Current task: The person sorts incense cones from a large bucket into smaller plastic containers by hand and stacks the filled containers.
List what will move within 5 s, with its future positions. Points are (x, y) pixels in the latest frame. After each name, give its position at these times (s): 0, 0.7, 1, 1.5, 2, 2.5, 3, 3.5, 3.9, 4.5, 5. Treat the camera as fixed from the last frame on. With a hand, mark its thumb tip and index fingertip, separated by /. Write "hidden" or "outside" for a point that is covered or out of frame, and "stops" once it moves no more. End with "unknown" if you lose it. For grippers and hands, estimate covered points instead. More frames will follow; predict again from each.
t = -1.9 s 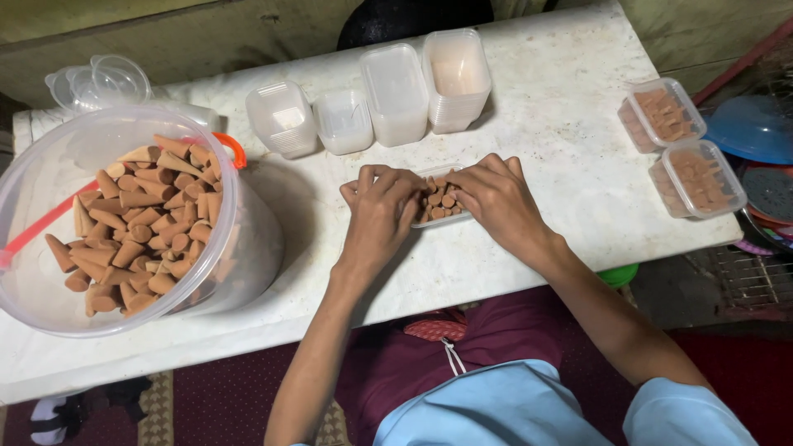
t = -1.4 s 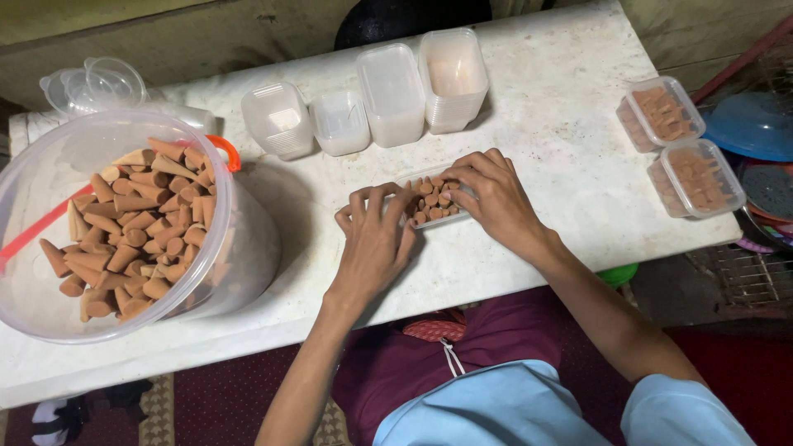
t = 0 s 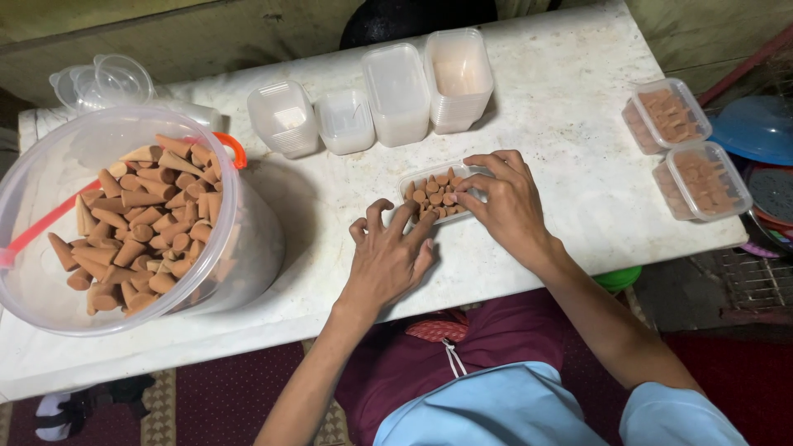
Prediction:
left hand: (426, 243)/(433, 220) (442, 235)/(439, 218) (440, 227)/(431, 223) (433, 229)/(429, 219) (435, 230)/(438, 213) (440, 231)/(435, 215) (392, 225)/(397, 217) (374, 245)/(374, 239) (112, 231)/(108, 194) (118, 234)/(121, 227) (96, 210)/(108, 193)
right hand: (461, 195)/(462, 192) (456, 195)/(450, 187) (457, 194)/(453, 187) (457, 195)/(453, 188) (459, 194)/(454, 185) (458, 195)/(453, 185) (466, 177)/(463, 169) (410, 165)/(410, 160) (188, 197)/(193, 186) (198, 206)/(193, 195) (203, 211)/(195, 196)

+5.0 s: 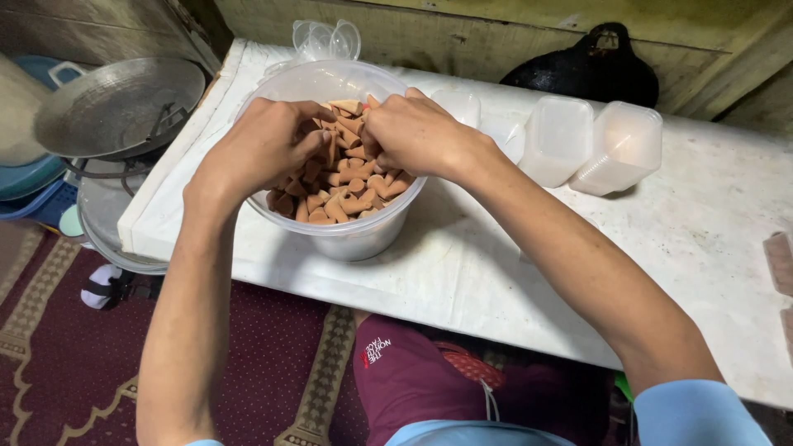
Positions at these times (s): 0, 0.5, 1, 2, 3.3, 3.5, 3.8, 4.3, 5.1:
left hand: (322, 133)/(329, 124) (286, 158)/(282, 160) (312, 139)/(315, 126) (307, 131)/(310, 114) (575, 254)/(587, 241) (579, 258)/(590, 247) (585, 260)/(591, 250) (589, 260)/(587, 255) (585, 260)/(585, 254)
right hand: (382, 168)/(381, 154) (378, 155)/(367, 145) (365, 154)/(363, 148) (353, 146)/(343, 138) (623, 260)/(613, 242) (626, 257)/(621, 241) (613, 259)/(615, 248) (607, 261)/(613, 257) (611, 264)/(610, 255)

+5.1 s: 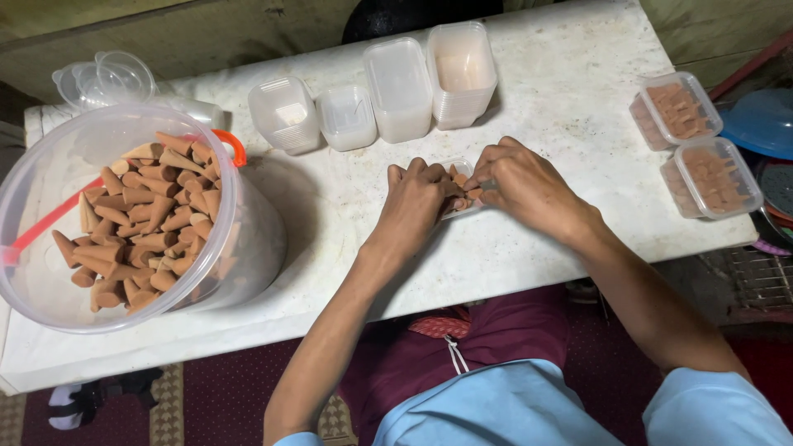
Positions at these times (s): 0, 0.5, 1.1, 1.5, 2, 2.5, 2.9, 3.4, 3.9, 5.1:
left hand: (458, 205)/(457, 199) (427, 209)/(428, 193) (427, 216)/(425, 211) (465, 206)/(464, 197) (459, 209)/(463, 203) (453, 208)/(454, 201) (419, 199)/(428, 190) (425, 207)/(431, 189) (435, 202)/(443, 190) (416, 204)/(422, 192)
right hand: (479, 202)/(477, 191) (486, 202)/(487, 193) (484, 207)/(477, 200) (486, 200)/(486, 195) (491, 195)/(490, 195) (491, 194)/(490, 197) (485, 195)/(487, 192) (474, 190)/(473, 182) (475, 180)/(472, 172) (461, 181)/(458, 174)

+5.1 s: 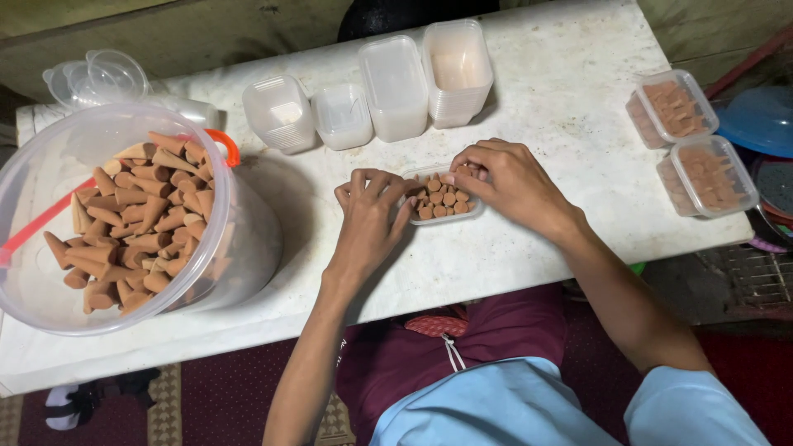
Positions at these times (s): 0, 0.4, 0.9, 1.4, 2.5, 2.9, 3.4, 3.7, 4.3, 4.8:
small clear plastic container of incense cones: (444, 197) (433, 200) (419, 204) (419, 204) (419, 204) (419, 204) (432, 198) stops
brown incense cone: (451, 177) (318, 182) (179, 182) (187, 179) hidden hidden hidden hidden hidden hidden
left hand: (412, 203)/(418, 191) (409, 209)/(408, 203) (391, 210)/(385, 215) (365, 236)/(361, 238) (265, 265)/(263, 255) (374, 233)/(376, 225) (406, 210)/(409, 199) (410, 205)/(413, 198) (406, 210)/(415, 190) (404, 204)/(414, 189)
right hand: (457, 179)/(454, 173) (317, 191)/(311, 166) (176, 195)/(170, 169) (191, 189)/(175, 159) (139, 213)/(145, 202) (357, 170)/(350, 164) (458, 201)/(449, 189) (451, 194)/(446, 185) (437, 198)/(432, 190) (435, 198)/(430, 191)

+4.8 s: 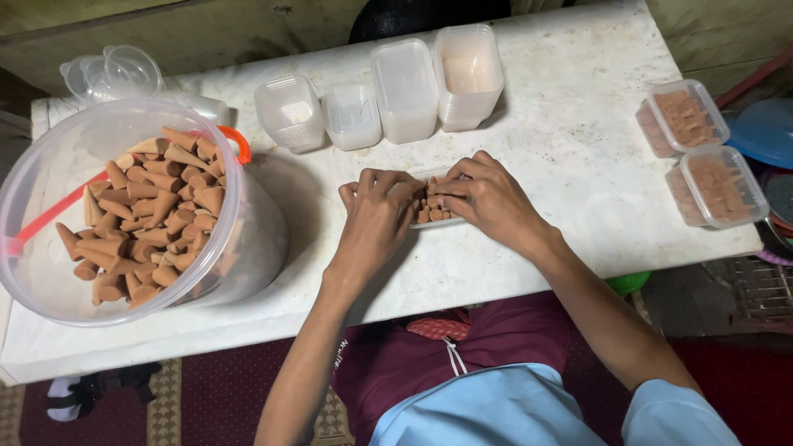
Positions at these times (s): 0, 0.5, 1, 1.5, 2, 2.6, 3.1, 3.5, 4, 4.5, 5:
clear rectangular plastic lid: (404, 76) (404, 76) (404, 76) (404, 76) (404, 76) (404, 76) (402, 75) (404, 75) (403, 78) (447, 172) (437, 193)
left hand: (410, 206)/(421, 192) (408, 205)/(424, 183) (422, 212)/(426, 198) (413, 200)/(420, 199) (389, 157)/(388, 129) (395, 153)/(394, 124) (397, 156)/(397, 123) (397, 159)/(392, 124) (398, 159)/(387, 125) (407, 188)/(409, 185) (401, 206)/(395, 197)
right hand: (441, 201)/(436, 194) (450, 185)/(443, 178) (458, 197)/(453, 189) (448, 193)/(452, 197) (421, 135)/(419, 128) (409, 115)/(411, 116) (414, 116)/(417, 116) (414, 116)/(414, 112) (418, 113)/(422, 114) (482, 172)/(480, 155) (467, 191)/(469, 171)

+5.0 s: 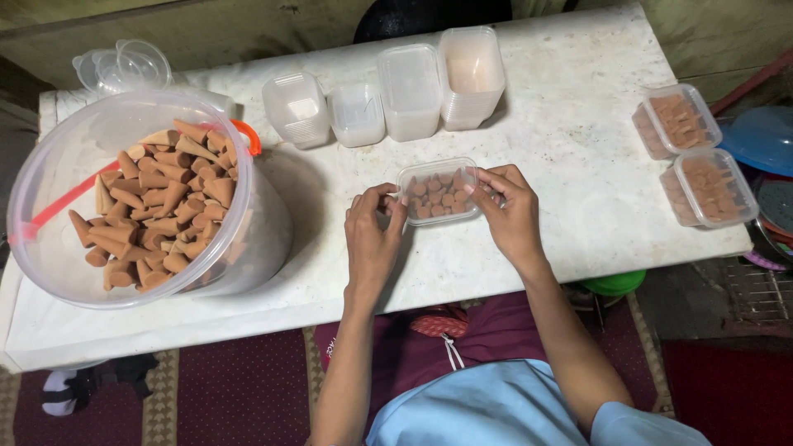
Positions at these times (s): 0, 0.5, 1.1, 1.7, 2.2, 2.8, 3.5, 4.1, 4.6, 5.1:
left hand: (404, 201)/(398, 192) (399, 189)/(402, 167) (412, 157)/(411, 178) (431, 165)/(417, 181) (431, 163)/(417, 181) (427, 165)/(420, 180) (415, 165)/(407, 185) (400, 166)/(401, 187) (402, 169)/(400, 193) (397, 186)/(404, 207)
right hand: (467, 187)/(470, 168) (469, 185)/(460, 159) (448, 170)/(455, 175) (444, 170)/(454, 178) (442, 171)/(451, 173) (449, 174)/(453, 177) (443, 176)/(451, 180) (469, 170)/(464, 174) (471, 174)/(462, 180) (476, 182)/(466, 189)

